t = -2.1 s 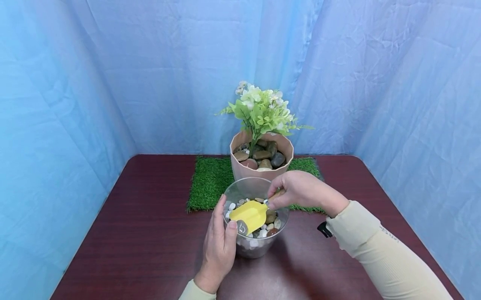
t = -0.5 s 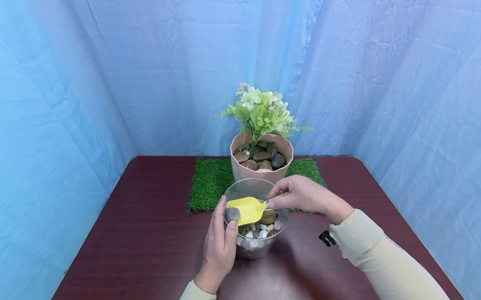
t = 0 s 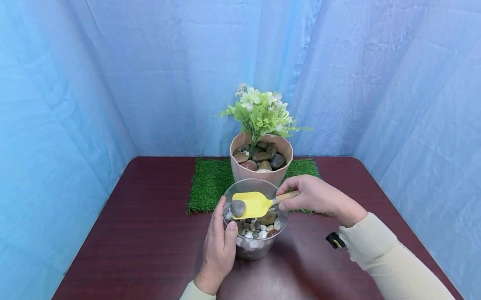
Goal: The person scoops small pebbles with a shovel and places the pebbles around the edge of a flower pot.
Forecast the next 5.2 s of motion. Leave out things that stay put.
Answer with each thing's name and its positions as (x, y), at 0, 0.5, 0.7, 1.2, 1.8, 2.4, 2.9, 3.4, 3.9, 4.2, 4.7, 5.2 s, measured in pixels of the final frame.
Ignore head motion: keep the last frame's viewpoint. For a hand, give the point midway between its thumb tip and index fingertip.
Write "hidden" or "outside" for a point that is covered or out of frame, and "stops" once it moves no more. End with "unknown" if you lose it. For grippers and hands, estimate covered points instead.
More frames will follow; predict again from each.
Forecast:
small yellow shovel with wooden handle: (257, 204) (257, 187) (255, 182) (250, 171) (247, 161) (246, 155) (245, 154) (244, 152) (245, 153) (248, 149) (249, 156) (259, 174)
round gray pebble: (238, 208) (237, 184) (236, 178) (232, 165) (233, 154) (237, 147) (238, 146) (240, 144) hidden hidden hidden (242, 148)
right hand: (280, 204) (280, 191) (277, 186) (269, 176) (263, 166) (260, 160) (258, 159) (258, 158) (259, 160) (262, 157) (267, 164) (279, 177)

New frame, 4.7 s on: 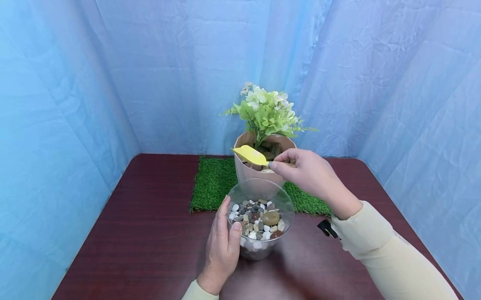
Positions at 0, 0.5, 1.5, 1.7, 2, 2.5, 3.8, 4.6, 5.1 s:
small yellow shovel with wooden handle: (255, 157) (264, 175) (280, 195) (282, 195) (282, 196) (277, 203) (269, 205) (262, 208) (260, 206)
large tan pebble: (271, 217) (271, 217) (271, 217) (271, 217) (271, 217) (262, 217) (247, 207) (244, 205) (243, 202)
right hand: (273, 165) (285, 179) (308, 187) (304, 186) (302, 185) (302, 189) (294, 202) (283, 209) (278, 209)

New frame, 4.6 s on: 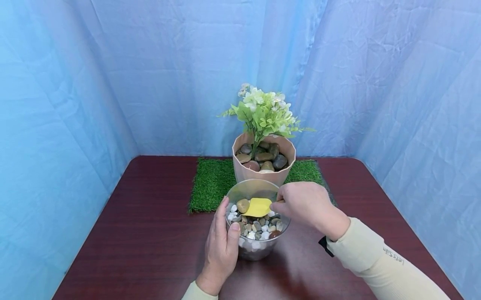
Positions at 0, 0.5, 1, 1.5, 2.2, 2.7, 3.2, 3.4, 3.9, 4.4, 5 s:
small yellow shovel with wooden handle: (260, 208) (259, 206) (256, 207) (255, 208) (252, 209) (252, 209) (255, 205) (256, 203) (260, 197) (267, 179) (274, 166)
large tan pebble: (243, 206) (241, 203) (240, 204) (239, 204) (236, 205) (235, 205) (236, 200) (237, 198) (241, 190) (251, 169) (261, 155)
right hand: (281, 209) (276, 209) (276, 210) (274, 211) (268, 210) (269, 209) (273, 206) (274, 205) (279, 200) (287, 186) (290, 173)

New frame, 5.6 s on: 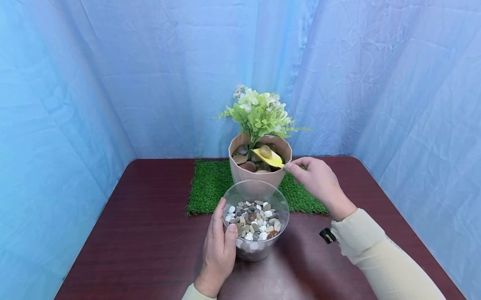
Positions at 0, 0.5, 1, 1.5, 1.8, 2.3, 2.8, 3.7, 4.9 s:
small yellow shovel with wooden handle: (274, 160) (275, 159) (275, 154) (276, 153) (277, 152) (277, 152) (279, 155) (284, 165) (297, 204)
large tan pebble: (265, 152) (271, 153) (274, 150) (276, 149) hidden hidden hidden hidden (281, 152)
right hand: (287, 166) (287, 166) (289, 161) (291, 159) (292, 160) (293, 160) (293, 164) (301, 179) (308, 216)

